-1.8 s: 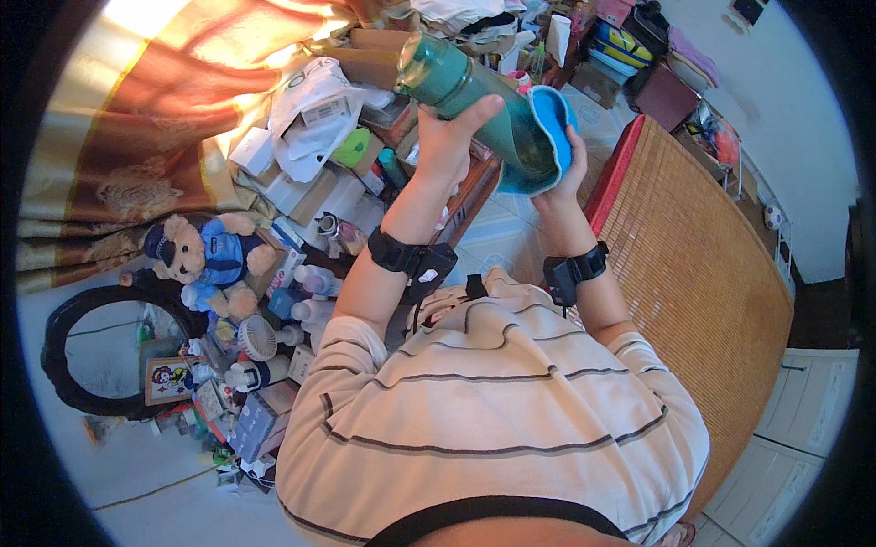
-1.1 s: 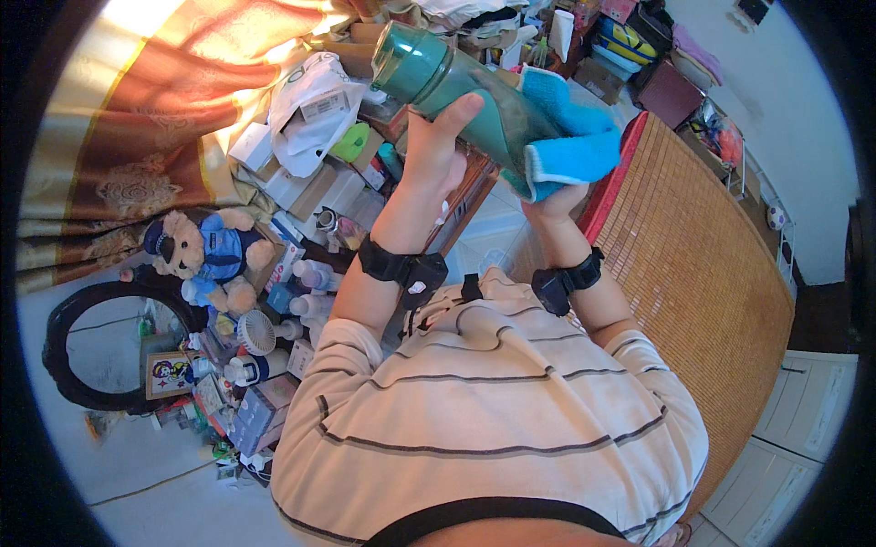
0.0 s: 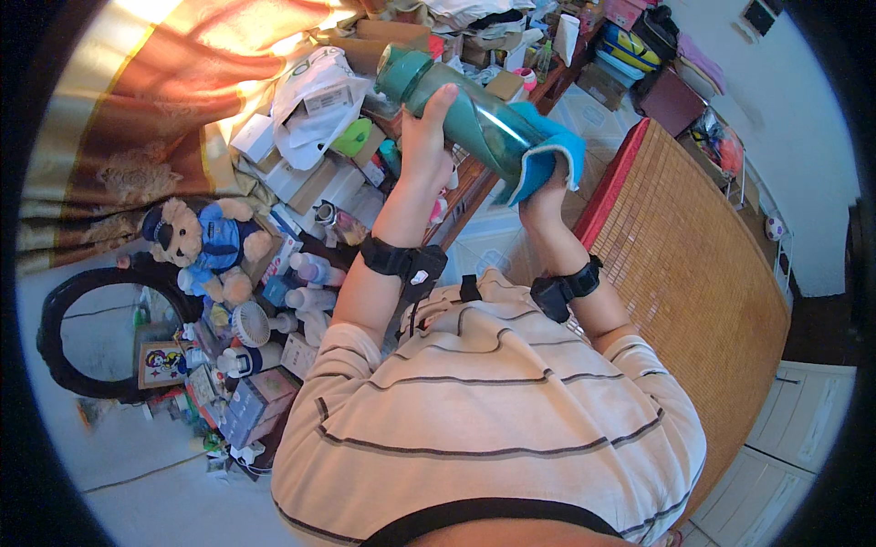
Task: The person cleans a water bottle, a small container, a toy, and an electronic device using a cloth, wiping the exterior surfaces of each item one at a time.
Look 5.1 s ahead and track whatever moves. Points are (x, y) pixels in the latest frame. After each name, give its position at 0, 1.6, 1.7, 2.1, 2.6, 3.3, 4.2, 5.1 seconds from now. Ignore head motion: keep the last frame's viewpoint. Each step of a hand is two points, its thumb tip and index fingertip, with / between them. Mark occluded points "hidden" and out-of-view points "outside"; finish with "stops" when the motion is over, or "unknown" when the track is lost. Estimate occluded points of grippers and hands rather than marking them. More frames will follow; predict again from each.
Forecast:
green water bottle: (465, 116) (507, 114) (505, 115) (478, 115) (500, 142) (483, 118) (511, 131) (509, 148)
blue cleaning cloth: (547, 153) (541, 181) (544, 184) (513, 178) (540, 217) (536, 203) (533, 165) (547, 169)
left hand: (450, 89)/(440, 81) (440, 70)/(446, 34) (442, 69)/(445, 29) (490, 70)/(462, 29) (482, 63)/(495, 62) (448, 43)/(448, 41) (529, 90)/(524, 41) (515, 85)/(508, 76)
right hand: (559, 145)/(538, 134) (509, 152)/(505, 111) (512, 156)/(503, 118) (481, 180)/(499, 128) (520, 166)/(489, 155) (545, 146)/(509, 140) (531, 104)/(503, 92) (531, 123)/(506, 123)

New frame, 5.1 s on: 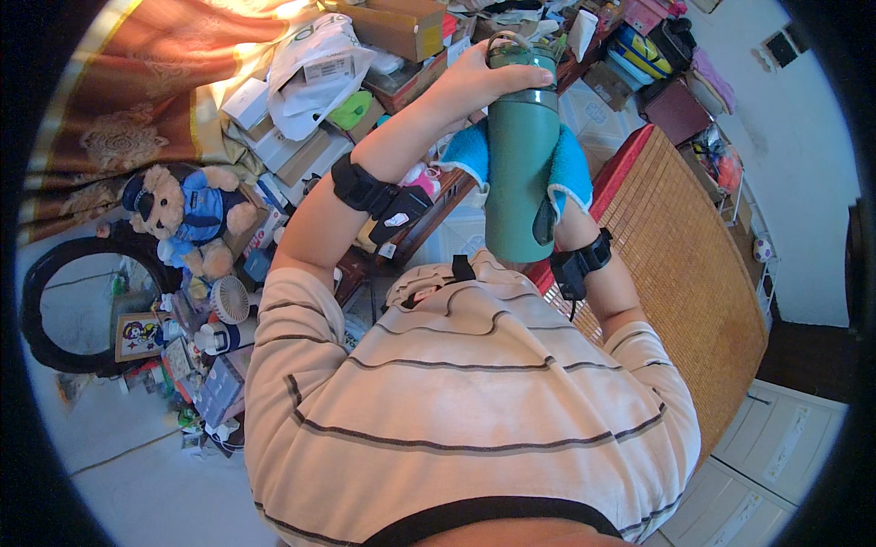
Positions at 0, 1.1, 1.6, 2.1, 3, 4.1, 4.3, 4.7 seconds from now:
green water bottle: (523, 144) (534, 110) (535, 129) (528, 131) (469, 169) (288, 206) (266, 226) (235, 223)
blue cleaning cloth: (558, 171) (550, 114) (576, 115) (573, 111) (520, 80) (298, 128) (268, 144) (252, 164)
left hand: (543, 80)/(533, 68) (504, 163)/(484, 96) (500, 171)/(493, 109) (493, 175)/(472, 102) (449, 247)/(431, 170) (322, 263)/(257, 228) (310, 283)/(248, 247) (277, 296)/(232, 251)
right hand: (550, 121)/(522, 116) (566, 88)/(555, 80) (600, 99)/(571, 79) (591, 107)/(574, 102) (523, 66)/(502, 53) (290, 125)/(274, 124) (258, 136)/(243, 138) (241, 152)/(226, 159)

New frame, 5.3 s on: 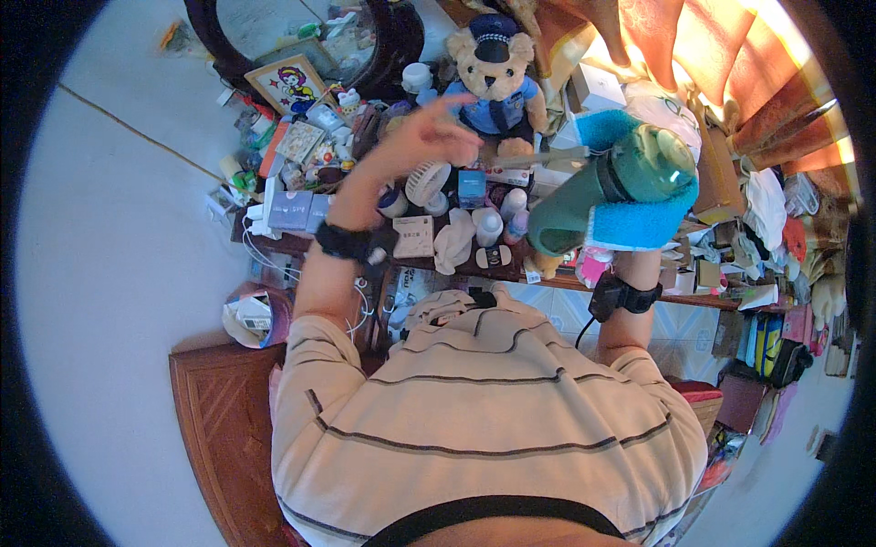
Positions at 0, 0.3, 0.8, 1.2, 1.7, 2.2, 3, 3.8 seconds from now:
green water bottle: (609, 191) (622, 219) (638, 265) (634, 277) (632, 286) (629, 267) (618, 253) (563, 212)
blue cleaning cloth: (635, 208) (638, 239) (662, 280) (655, 292) (653, 304) (656, 279) (644, 260) (582, 230)
purple spray can: (367, 130) hidden hidden hidden hidden (333, 102) (403, 229) (410, 233)
left hand: (459, 149)/(469, 104) (380, 85)/(381, 85) (388, 112)/(384, 110) (400, 110)/(388, 106) (390, 98)/(373, 95) (320, 91)/(303, 84) (410, 234)/(400, 216) (419, 212)/(405, 176)
right hand: (667, 160)/(650, 140) (679, 198)/(667, 178) (698, 256)/(684, 233) (689, 266)/(678, 249) (676, 275)/(676, 263) (688, 249)/(672, 230) (663, 222)/(653, 208) (586, 193)/(582, 172)

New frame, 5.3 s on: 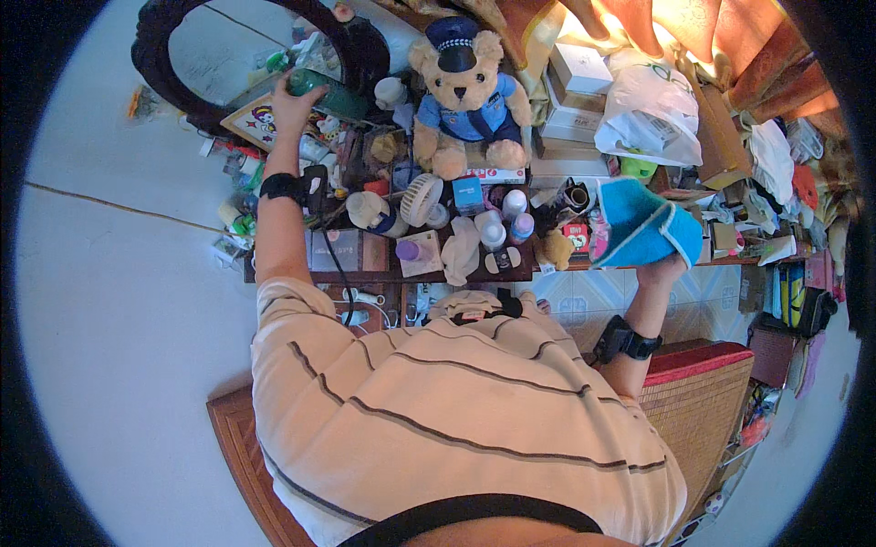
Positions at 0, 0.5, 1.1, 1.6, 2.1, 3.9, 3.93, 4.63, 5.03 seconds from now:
green water bottle: (326, 94) (363, 114) (367, 107) stops
blue cleaning cloth: (643, 227) (650, 254) (649, 262) (646, 258) (646, 258) (643, 248) stops
left hand: (324, 86)/(291, 75) (365, 104)/(347, 85) (372, 109)/(352, 85) (374, 113)/(353, 82) (351, 112)/(345, 82) (341, 114)/(348, 104) (339, 112)/(346, 103) (342, 120)/(338, 107) (343, 122)/(346, 98)
right hand: (686, 235)/(672, 210) (686, 259)/(676, 238) (680, 264)/(671, 243) (679, 262)/(667, 241) (679, 258)/(669, 238) (677, 247)/(666, 227) stops

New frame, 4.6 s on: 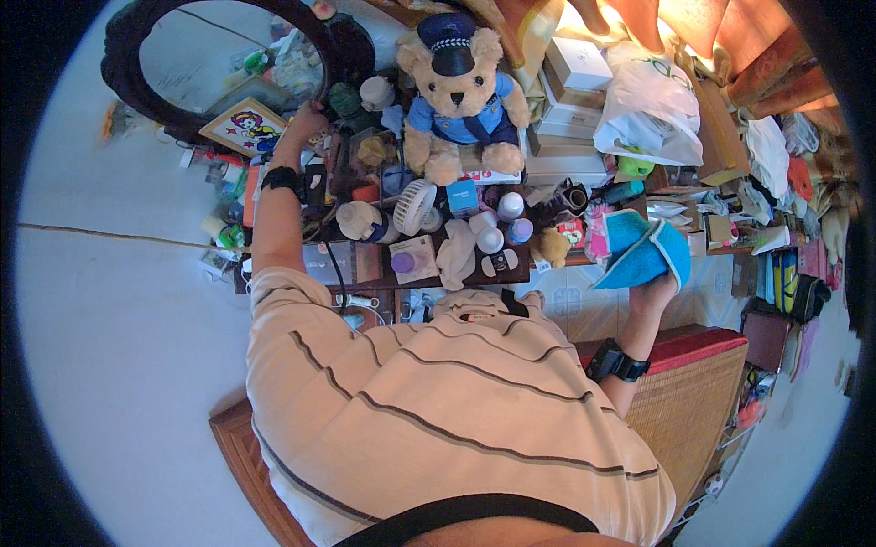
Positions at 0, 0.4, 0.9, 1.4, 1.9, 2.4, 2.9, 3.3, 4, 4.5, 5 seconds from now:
blue cleaning cloth: (643, 253) (646, 252) (628, 228) (554, 230) (501, 275) (483, 259) (531, 270) (585, 194) (622, 174) (616, 182) (621, 170)
purple spray can: (409, 261) (409, 261) (409, 261) (409, 259) (409, 259) (454, 198) (514, 198) (546, 133) (599, 133) (620, 148) (635, 137)
left hand: (325, 123)/(320, 109) (326, 125)/(328, 99) (330, 170)/(334, 146) (409, 275)/(403, 248) (404, 279)/(391, 249) (470, 221)/(455, 170) (529, 192)/(529, 166) (568, 124)/(561, 114) (634, 137)/(641, 114) (464, 55)/(518, 35) (542, 100)/(562, 112)
right hand: (677, 251)/(666, 230) (681, 252)/(669, 230) (664, 226)/(646, 205) (586, 236)/(558, 193) (486, 329)/(450, 245) (440, 271)/(435, 214) (516, 239)/(502, 209) (551, 176)/(567, 167) (587, 165)/(602, 125) (625, 160)/(627, 138) (634, 157)/(630, 136)

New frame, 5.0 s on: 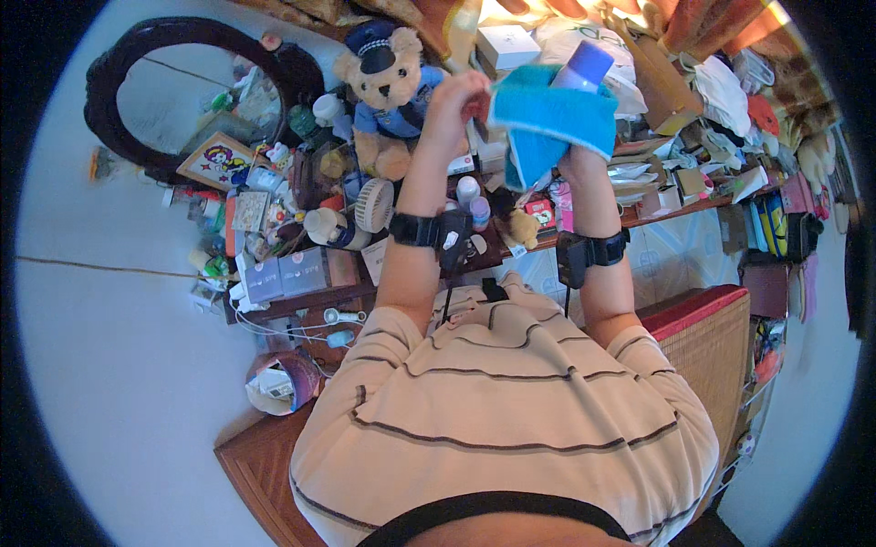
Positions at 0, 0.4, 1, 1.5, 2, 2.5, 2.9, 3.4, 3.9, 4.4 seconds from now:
blue cleaning cloth: (550, 120) (583, 110) (648, 109) (660, 121) (625, 145) (655, 177) (638, 179) (633, 188) (633, 183) (630, 174)
purple spray can: (564, 93) (575, 107) (588, 134) (597, 141) (624, 149) (603, 169) (604, 176) (597, 182) (579, 174) (565, 169)
left hand: (457, 72)/(480, 79) (545, 141)/(527, 111) (555, 166)/(548, 122) (573, 170)/(564, 133) (560, 168)/(571, 124) (551, 176)/(574, 141) (546, 175)/(581, 161) (541, 178)/(570, 165) (529, 179)/(549, 155) (517, 175)/(534, 148)
right hand: (557, 102)/(553, 89) (597, 90)/(575, 73) (668, 98)/(646, 74) (676, 108)/(657, 86) (648, 131)/(623, 106) (685, 162)/(676, 138) (633, 161)/(629, 157) (647, 167)/(638, 156) (650, 168)/(641, 154) (628, 162)/(623, 147)

